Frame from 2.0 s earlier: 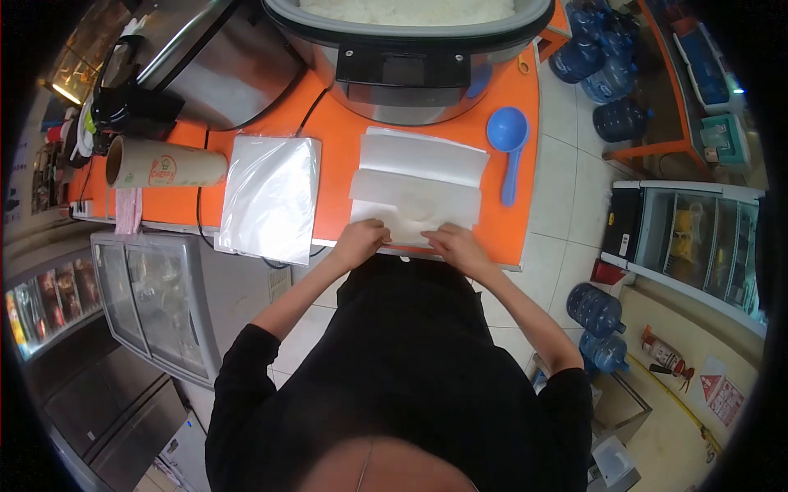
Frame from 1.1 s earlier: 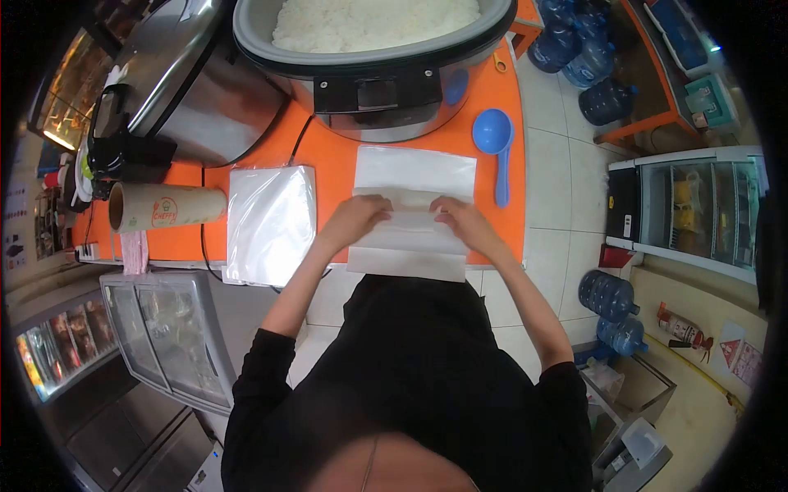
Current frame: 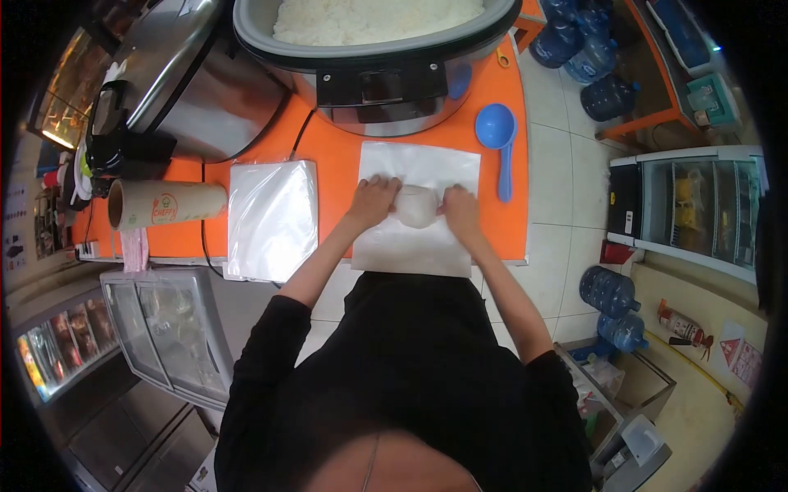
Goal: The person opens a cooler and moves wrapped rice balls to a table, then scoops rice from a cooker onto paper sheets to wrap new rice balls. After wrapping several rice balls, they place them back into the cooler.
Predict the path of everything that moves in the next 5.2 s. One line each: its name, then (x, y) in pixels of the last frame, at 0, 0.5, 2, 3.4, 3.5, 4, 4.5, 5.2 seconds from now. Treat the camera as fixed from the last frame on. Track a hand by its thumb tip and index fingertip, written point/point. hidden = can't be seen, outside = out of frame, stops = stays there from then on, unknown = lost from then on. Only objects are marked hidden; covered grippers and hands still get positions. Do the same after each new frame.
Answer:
blue plastic rice scoop: (497, 137) (497, 137) outside (331, 21) outside (430, 212) (406, 197) (480, 140)
paper-wrapped rice ball: (416, 205) (458, 236) (503, 231) stops
left hand: (390, 203)/(394, 188) (443, 246)/(452, 217) (373, 118)/(276, 73) (373, 118)/(281, 74) (367, 135)/(285, 82) (367, 257)/(357, 190) (355, 215)/(355, 178) (348, 163)/(351, 159)
right hand: (439, 207)/(448, 201) (467, 241)/(449, 208) outside (363, 33)/(365, 32) (377, 19)/(377, 20) (455, 248)/(445, 212) (426, 226)/(437, 199) (395, 168)/(393, 154)

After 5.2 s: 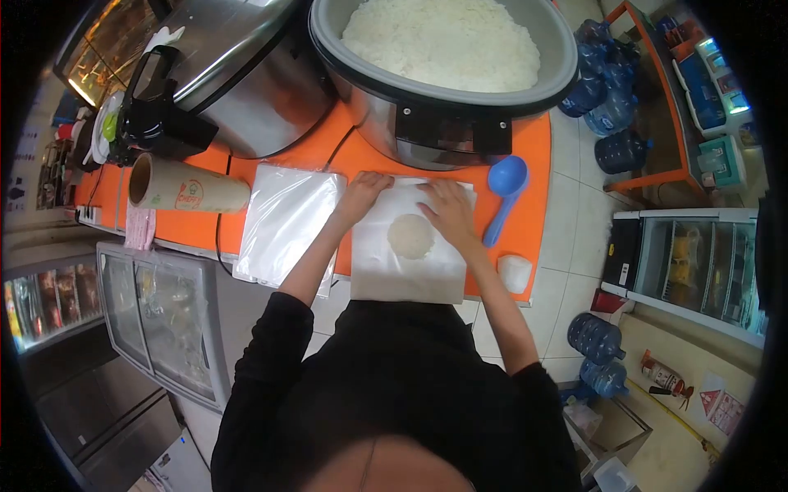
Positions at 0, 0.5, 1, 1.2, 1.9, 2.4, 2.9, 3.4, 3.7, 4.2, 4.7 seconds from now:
paper-wrapped rice ball: (513, 273) (513, 273) (513, 273) (513, 273) (513, 273) (513, 273) (513, 273) (513, 273) (513, 273) (519, 266) (590, 157)
paper-wrapped rice ball: (410, 236) (407, 247) (408, 253) (409, 251) (408, 249) (410, 243) (411, 238) (458, 288) (537, 325) (617, 285) (651, 114)
left hand: (384, 188)/(387, 184) (360, 227)/(362, 218) (410, 262)/(415, 226) (399, 288)/(407, 262) (380, 233)/(385, 218) (382, 252)/(389, 242) (387, 232)/(394, 219) (446, 295)/(469, 251) (509, 284)/(511, 249) (528, 274)/(496, 264) (595, 172)/(576, 153)
right hand: (430, 201)/(432, 188) (419, 250)/(410, 239) (431, 301)/(419, 291) (431, 286)/(425, 278) (444, 238)/(441, 229) (436, 262)/(438, 246) (433, 239)/(442, 231) (464, 297)/(456, 251) (561, 328)/(530, 294) (629, 275)/(616, 269) (656, 105)/(643, 102)

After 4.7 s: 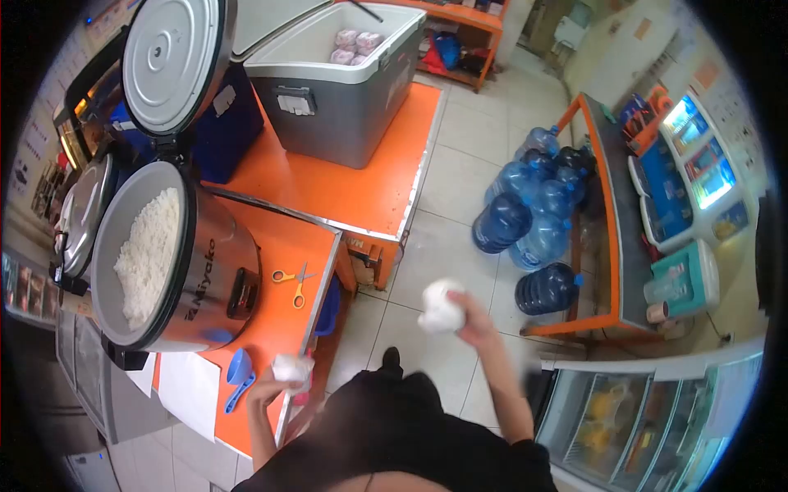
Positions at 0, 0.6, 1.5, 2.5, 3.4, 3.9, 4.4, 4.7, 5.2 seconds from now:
paper-wrapped rice ball: (293, 371) (347, 201) (320, 60) (344, 107) hidden hidden hidden hidden hidden
paper-wrapped rice ball: (442, 306) (343, 24) (335, 90) (335, 90) hidden hidden hidden hidden hidden
left hand: (299, 388)/(296, 360) (358, 208)/(337, 216) (340, 60)/(305, 81) (328, 135)/(311, 138) (409, 274)/(404, 292) (457, 403)/(453, 416) (409, 447)/(405, 457) outside (196, 449)/(189, 446)
right hand: (449, 293)/(435, 286) (336, 19)/(335, 30) (324, 54)/(310, 58) (342, 108)/(344, 119) (394, 180)/(381, 160) (400, 250)/(382, 235) (395, 299)/(377, 301) (331, 364)/(349, 360) (243, 374)/(262, 370)

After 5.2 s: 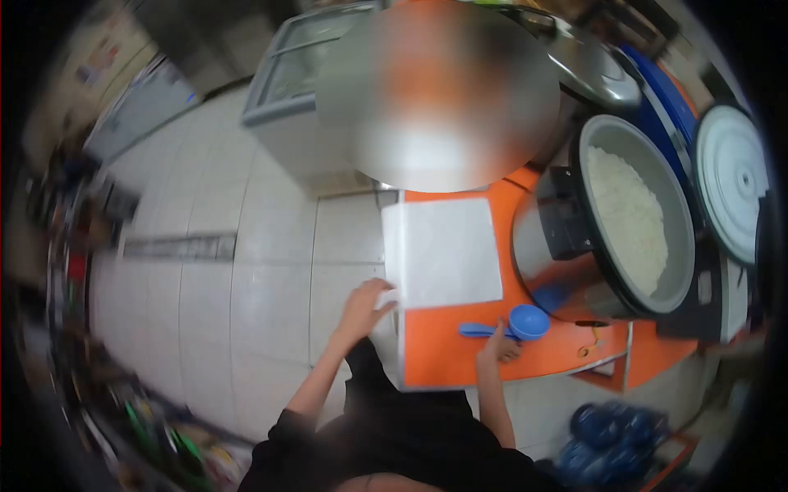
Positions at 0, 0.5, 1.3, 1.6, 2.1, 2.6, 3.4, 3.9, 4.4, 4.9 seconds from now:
blue plastic rice scoop: (520, 325) (567, 357) (630, 171) (605, 170) (595, 177) (622, 229) (603, 190) (651, 194) (472, 243) (483, 330)
white wrapping paper sheet: (443, 252) (461, 255) (507, 189) (507, 189) (507, 189) (507, 189) (507, 189) (507, 189) (507, 189) (478, 218)
left hand: (392, 307)/(388, 295) (435, 287)/(455, 249) (552, 254)/(568, 168) (553, 250)/(570, 170) (552, 252)/(572, 172) (551, 247)/(574, 173) (553, 246)/(572, 185) (465, 236)/(509, 198) (415, 236)/(474, 225) (489, 234)/(501, 231)
right hand: (503, 325)/(514, 343) (553, 376)/(589, 374) (643, 189)/(647, 177) (615, 189)/(617, 181) (596, 208)/(604, 210) (624, 254)/(631, 249) (601, 219)/(606, 222) (629, 230)/(629, 235) (450, 273)/(486, 260) (467, 336)/(472, 346)

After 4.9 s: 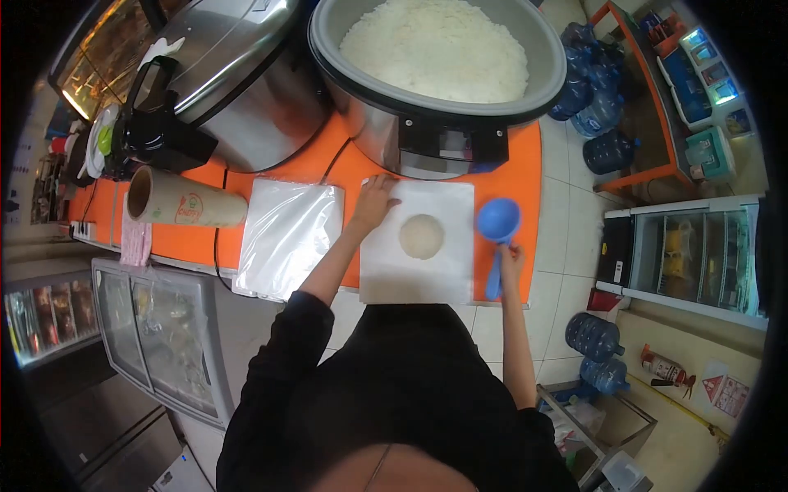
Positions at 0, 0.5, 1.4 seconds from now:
white wrapping paper sheet: (417, 242) (438, 252) (431, 247)
left hand: (396, 200)/(394, 186) (400, 205)/(398, 195) (379, 225)/(383, 213)
right hand: (498, 244)/(506, 240) (462, 221)/(469, 206) (425, 235)/(419, 227)

